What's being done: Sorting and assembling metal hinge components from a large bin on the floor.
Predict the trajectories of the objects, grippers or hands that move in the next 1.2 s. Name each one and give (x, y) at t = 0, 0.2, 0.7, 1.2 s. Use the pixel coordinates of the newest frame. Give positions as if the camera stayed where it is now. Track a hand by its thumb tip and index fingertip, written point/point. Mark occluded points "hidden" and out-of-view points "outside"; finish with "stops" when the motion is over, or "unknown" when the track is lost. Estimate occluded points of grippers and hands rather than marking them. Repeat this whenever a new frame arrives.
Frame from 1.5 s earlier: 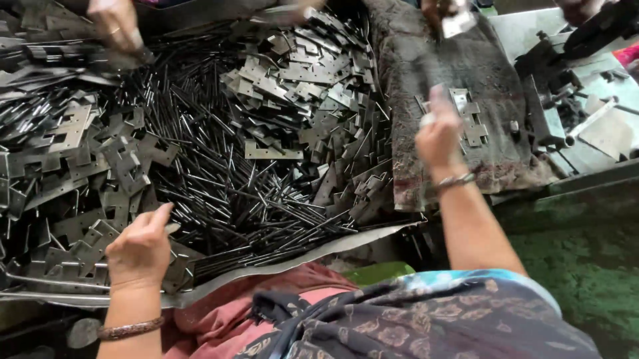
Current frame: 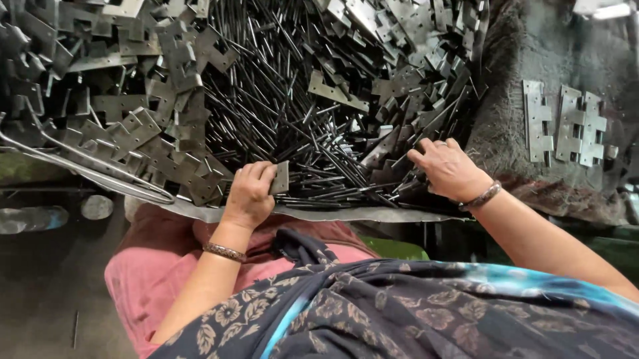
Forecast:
right hand: (432, 185)/(413, 158) (436, 180)/(421, 165) stops

